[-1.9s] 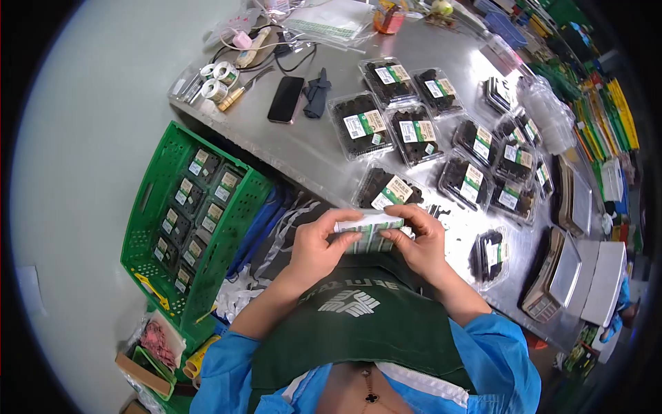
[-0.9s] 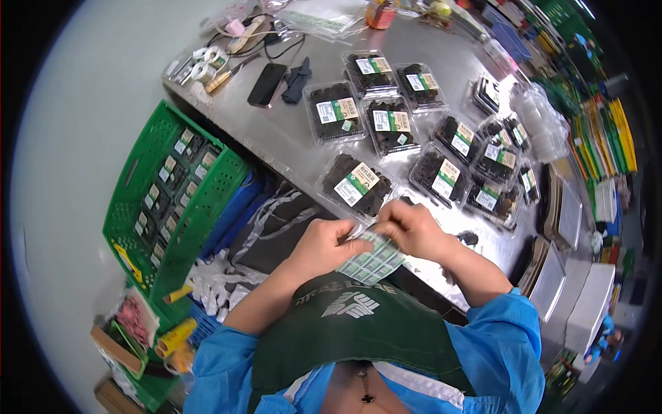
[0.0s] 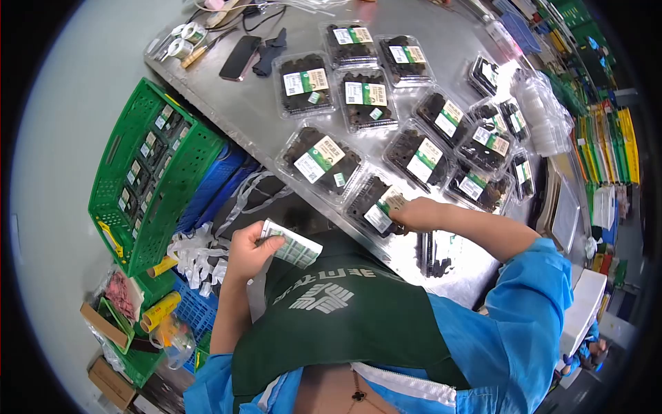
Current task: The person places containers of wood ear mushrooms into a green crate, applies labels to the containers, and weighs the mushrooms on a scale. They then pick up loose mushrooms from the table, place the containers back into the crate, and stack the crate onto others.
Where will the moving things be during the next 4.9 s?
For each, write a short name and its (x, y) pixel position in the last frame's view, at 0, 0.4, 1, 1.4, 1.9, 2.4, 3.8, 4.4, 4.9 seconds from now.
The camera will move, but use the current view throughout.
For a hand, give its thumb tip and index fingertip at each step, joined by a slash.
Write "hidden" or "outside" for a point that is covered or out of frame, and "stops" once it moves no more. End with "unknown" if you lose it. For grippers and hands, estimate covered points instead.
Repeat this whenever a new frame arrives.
sheet of green stickers: (292, 245) (321, 252) (335, 276) (369, 314) (425, 338) (469, 330) (500, 296) (501, 303) (467, 275)
left hand: (282, 239)/(280, 235) (312, 248)/(307, 242) (328, 275)/(324, 270) (358, 313)/(358, 307) (419, 337)/(413, 331) (470, 319)/(461, 318) (506, 282)/(495, 282) (509, 288)/(499, 287) (465, 272)/(464, 267)
right hand: (405, 232)/(402, 221) (447, 184)/(441, 172) (460, 225)/(458, 210) (448, 268)/(447, 260) (436, 337)/(438, 330) (483, 323)/(478, 320) (523, 288)/(528, 275) (510, 282)/(516, 280) (530, 231)/(525, 236)

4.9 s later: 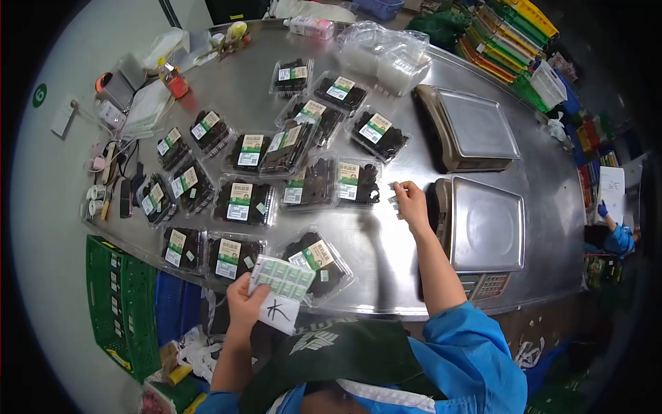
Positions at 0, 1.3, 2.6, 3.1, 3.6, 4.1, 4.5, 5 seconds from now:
sheet of green stickers: (280, 287) (242, 252) (211, 278) (198, 271) (223, 296) (248, 301) (261, 322) (261, 297)
clear box of dark mushrooms: (288, 147) (288, 147) (364, 176) (394, 251) stops
left hand: (271, 285)/(269, 281) (227, 248)/(228, 244) (199, 272)/(200, 266) (188, 262)/(188, 253) (214, 298)/(213, 261) (237, 288)/(231, 283) (270, 305)/(257, 292) (262, 287)/(265, 277)
right hand: (395, 183)/(397, 192) (352, 92)/(364, 90) (375, 159)/(377, 146) (215, 288)/(226, 252) (238, 308)/(240, 285) (266, 303)/(270, 304) (268, 311)/(282, 294) (416, 265)/(413, 270)

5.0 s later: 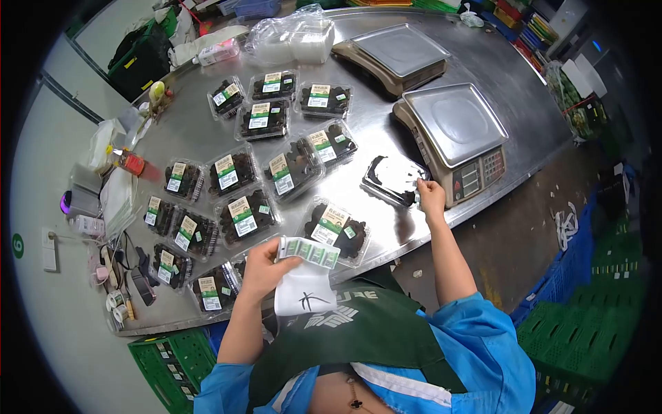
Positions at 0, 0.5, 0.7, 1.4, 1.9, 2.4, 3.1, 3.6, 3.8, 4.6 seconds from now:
sheet of green stickers: (306, 269) (269, 277) (268, 284) (187, 301) (176, 271) (180, 244) (184, 238) (182, 243) (178, 243) (158, 273)
clear box of dark mushrooms: (291, 170) (291, 170) (291, 170) (302, 173) (307, 179) stops
left hand: (301, 259)/(299, 250) (256, 266)/(252, 256) (254, 275)/(249, 266) (175, 290)/(175, 285) (166, 268)/(164, 265) (169, 242)/(169, 245) (174, 237)/(174, 239) (173, 242)/(172, 245) (169, 243)/(169, 244) (149, 271)/(146, 264)
right hand: (417, 180)/(418, 186) (350, 160)/(359, 157) (294, 162)/(298, 148) (293, 150)/(313, 136) (239, 159)/(249, 141) (224, 91)/(233, 83) (230, 94)/(237, 87) (232, 101)/(241, 93) (229, 103)/(240, 93) (162, 265)/(161, 258)

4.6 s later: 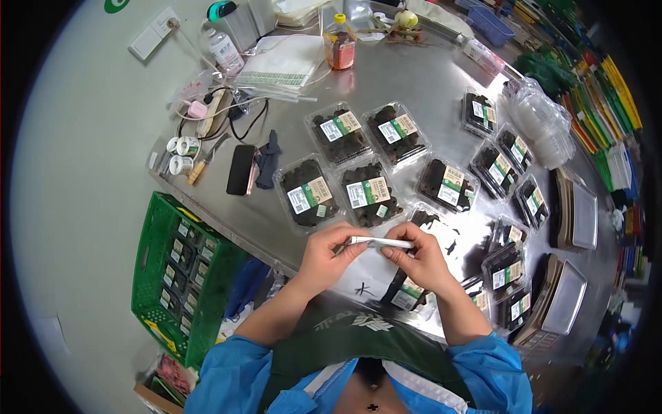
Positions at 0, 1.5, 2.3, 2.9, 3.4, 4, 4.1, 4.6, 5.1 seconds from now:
sheet of green stickers: (374, 257) (262, 199) (257, 174) (253, 182) (241, 179) (375, 307) (416, 334) outside hidden
left hand: (361, 241)/(364, 229) (271, 195)/(273, 186) (261, 172)/(266, 162) (260, 177)/(258, 170) (243, 136)/(243, 132) (388, 304)/(396, 277) (421, 330)/(434, 310) (419, 359)/(425, 350) (461, 317)/(451, 314)
right hand: (384, 251)/(390, 242) (396, 157)/(396, 166) (281, 166)/(290, 153) (347, 140)/(349, 147) (238, 207)/(253, 191) (370, 309)/(375, 295) (416, 337)/(413, 325) outside (524, 281)/(540, 269)

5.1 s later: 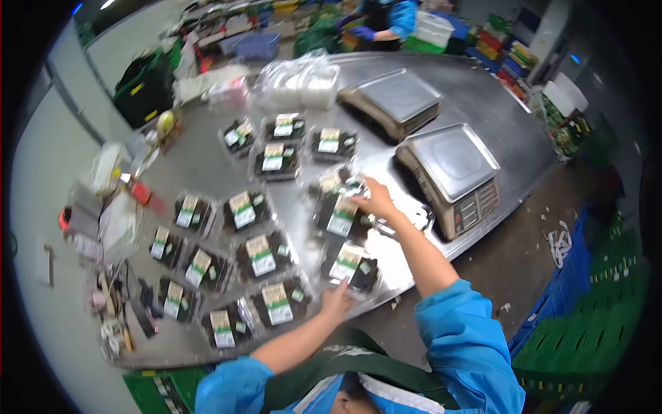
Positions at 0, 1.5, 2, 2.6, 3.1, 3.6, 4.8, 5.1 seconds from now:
clear box of dark mushrooms: (411, 215) (412, 219) (387, 246) (371, 256) (250, 322) (149, 394) (156, 391) (156, 391)
clear box of dark mushrooms: (342, 216) (360, 263) (360, 263) (389, 277) hidden hidden hidden hidden
clear box of dark mushrooms: (280, 302) (260, 304) (268, 308) (323, 288) (223, 384) outside outside outside
clear box of dark mushrooms: (350, 268) (322, 284) (322, 284) (344, 313) hidden hidden hidden hidden
clear box of dark mushrooms: (205, 269) (205, 269) (205, 269) (205, 269) (205, 269) (205, 269) (206, 266) (238, 282)
left hand: (345, 281)/(344, 285) (260, 312)/(242, 285) (263, 307)/(266, 279) (307, 293)/(282, 280) (210, 409)/(186, 387) outside (199, 333)/(194, 332) (203, 348)/(188, 340)
right hand: (354, 203)/(361, 178) (421, 211)/(423, 204) (400, 233)/(397, 225) (384, 249)/(379, 245) (257, 340)/(246, 305) (144, 397)/(140, 382) (211, 271)/(229, 246) (248, 291)/(259, 266)

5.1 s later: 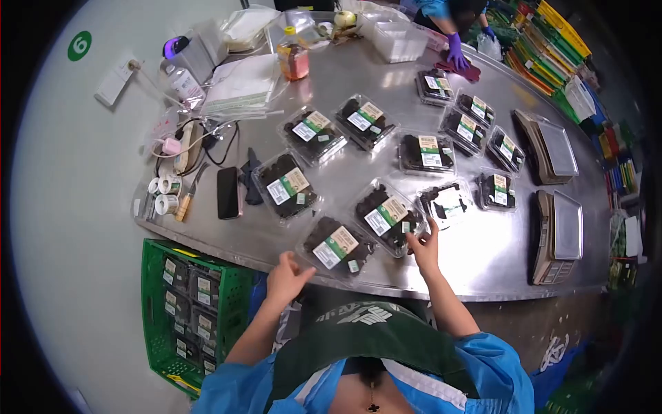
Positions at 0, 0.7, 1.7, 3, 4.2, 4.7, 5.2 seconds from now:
clear box of dark mushrooms: (336, 248) (349, 240) hidden hidden hidden hidden hidden
clear box of dark mushrooms: (287, 187) (289, 185) (342, 248) (202, 370) hidden hidden hidden
clear box of dark mushrooms: (390, 217) (405, 215) hidden hidden hidden hidden hidden
clear box of dark mushrooms: (445, 205) (454, 208) (406, 240) (200, 350) hidden hidden hidden
clear box of dark mushrooms: (426, 152) (426, 152) (426, 152) (426, 152) (426, 152) (426, 152) (427, 128)
clear box of dark mushrooms: (498, 190) (498, 190) (498, 190) hidden (498, 194) (474, 208) (456, 224)
left hand: (312, 266)/(291, 249) (279, 183)/(268, 188) (326, 251)/(313, 228) (210, 376)/(194, 377) (366, 150)/(351, 121) (410, 114)/(399, 108) (416, 126)/(405, 123)
right hand: (405, 233)/(425, 216) (462, 207)/(467, 181) (417, 237)/(410, 213) (206, 357)/(197, 335) (486, 200)/(504, 205) (485, 213)/(511, 205) (474, 211)/(477, 215)

